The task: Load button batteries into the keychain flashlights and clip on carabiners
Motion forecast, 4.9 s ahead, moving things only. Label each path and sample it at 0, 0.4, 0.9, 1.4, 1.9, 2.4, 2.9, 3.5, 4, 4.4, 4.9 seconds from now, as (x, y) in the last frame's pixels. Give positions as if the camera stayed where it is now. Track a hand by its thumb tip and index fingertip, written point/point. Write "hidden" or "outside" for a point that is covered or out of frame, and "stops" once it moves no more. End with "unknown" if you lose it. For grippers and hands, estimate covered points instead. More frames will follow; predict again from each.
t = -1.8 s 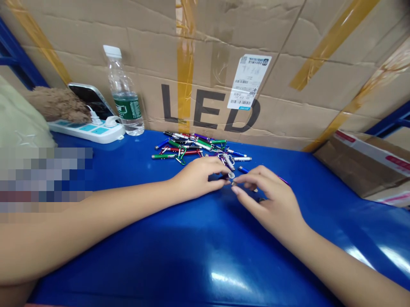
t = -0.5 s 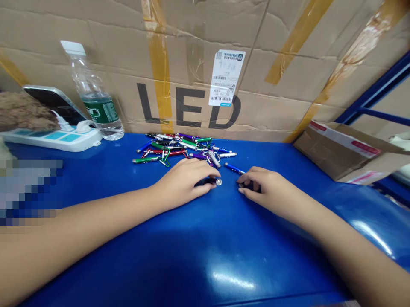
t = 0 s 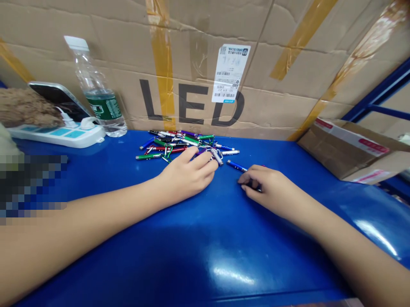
purple keychain flashlight: (210, 175) (208, 174) (206, 172) (197, 167) (197, 167) (197, 167) (209, 169) (223, 188) (227, 185) (224, 188) (228, 188)
silver button battery: hidden hidden (222, 197) (222, 197) (222, 197) (222, 197) (222, 197) (234, 178) (234, 179) (234, 182) (238, 187)
left hand: (210, 171)/(210, 171) (210, 171)/(210, 174) (202, 174)/(204, 165) (77, 178)/(66, 149) (218, 185)/(222, 185) (194, 164)/(193, 162) (208, 176)/(206, 173) (228, 197)/(227, 194) (228, 195)/(230, 190) (226, 196)/(225, 196) (226, 194)/(233, 192)
right hand: (249, 184)/(239, 185) (245, 184)/(235, 184) (241, 187)/(233, 186) (238, 190)/(229, 191) (238, 189)/(231, 192) (241, 188)/(233, 191) (239, 192)/(234, 194) (237, 182)/(234, 180) (240, 181)/(233, 181) (238, 181)/(232, 184) (246, 176)/(242, 177)

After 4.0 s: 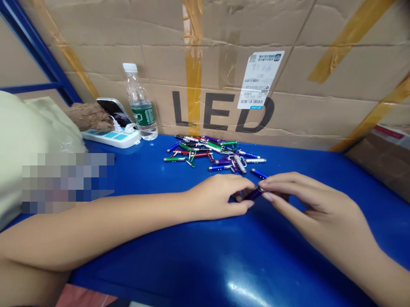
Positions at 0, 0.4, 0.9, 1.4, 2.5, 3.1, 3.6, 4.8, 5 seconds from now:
purple keychain flashlight: (252, 194) (249, 197) (253, 198) (247, 174) (247, 190) (247, 170) (252, 188) stops
silver button battery: (261, 189) (261, 192) (264, 198) hidden hidden hidden hidden hidden hidden
left hand: (252, 206)/(255, 201) (250, 206)/(249, 206) (251, 204)/(258, 203) (244, 183)/(249, 177) (249, 198)/(256, 193) (246, 179)/(247, 175) (250, 197)/(255, 192) (250, 200)/(257, 193) (250, 200)/(259, 194)
right hand: (267, 192)/(260, 191) (266, 192)/(258, 194) (274, 187)/(270, 188) (254, 206)/(245, 205) (272, 192)/(265, 192) (249, 198)/(240, 197) (266, 190)/(264, 191) (302, 181)/(303, 182) (293, 193)/(293, 191)

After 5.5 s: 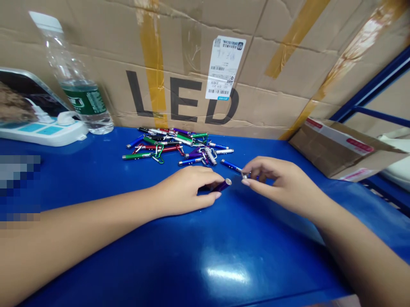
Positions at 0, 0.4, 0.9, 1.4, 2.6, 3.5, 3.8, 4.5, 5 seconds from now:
purple keychain flashlight: (222, 186) (217, 189) (218, 192) (217, 187) (222, 183) (221, 179) (218, 182) (212, 174) (214, 177)
silver flashlight end cap: (245, 177) (235, 184) (234, 188) (234, 186) hidden (233, 178) (232, 182) (226, 171) (228, 175)
left hand: (219, 194)/(226, 190) (219, 196)/(225, 196) (218, 200)/(224, 200) (217, 195)/(222, 195) (215, 185)/(218, 181) (218, 184)/(225, 177) (217, 187)/(227, 182) (214, 179)/(221, 172) (215, 181)/(222, 175)
right hand: (245, 180)/(244, 178) (234, 190)/(236, 183) (231, 191)/(236, 191) (235, 192)/(231, 187) (225, 178)/(234, 207) (242, 170)/(234, 193) (236, 182)/(232, 183) (260, 160)/(258, 161) (262, 171)/(263, 174)

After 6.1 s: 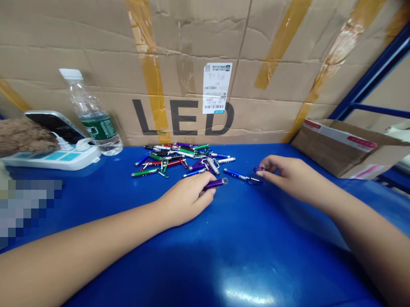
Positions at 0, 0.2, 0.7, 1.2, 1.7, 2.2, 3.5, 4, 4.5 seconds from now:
purple keychain flashlight: (214, 184) (217, 193) (209, 184) (213, 187) (217, 196) (216, 198) (197, 174) (191, 170) (193, 178)
purple carabiner: (259, 169) (254, 173) (241, 185) (227, 197) (232, 183) (229, 188) (205, 177) hidden hidden
silver flashlight end cap: (225, 181) (230, 193) (221, 178) (225, 183) (229, 193) (227, 194) hidden hidden hidden
left hand: (216, 190)/(216, 190) (226, 199)/(221, 197) (220, 188)/(215, 197) (223, 190)/(211, 198) (228, 201)/(214, 209) (227, 203)/(216, 214) (193, 173)/(195, 170) (197, 176)/(196, 170) (200, 181)/(197, 179)
right hand: (257, 175)/(257, 176) (232, 195)/(231, 194) (229, 192)/(226, 188) (226, 198)/(230, 197) (234, 191)/(238, 192) (232, 196)/(236, 197) (211, 184)/(209, 175) (200, 177)/(199, 174) (202, 177)/(200, 180)

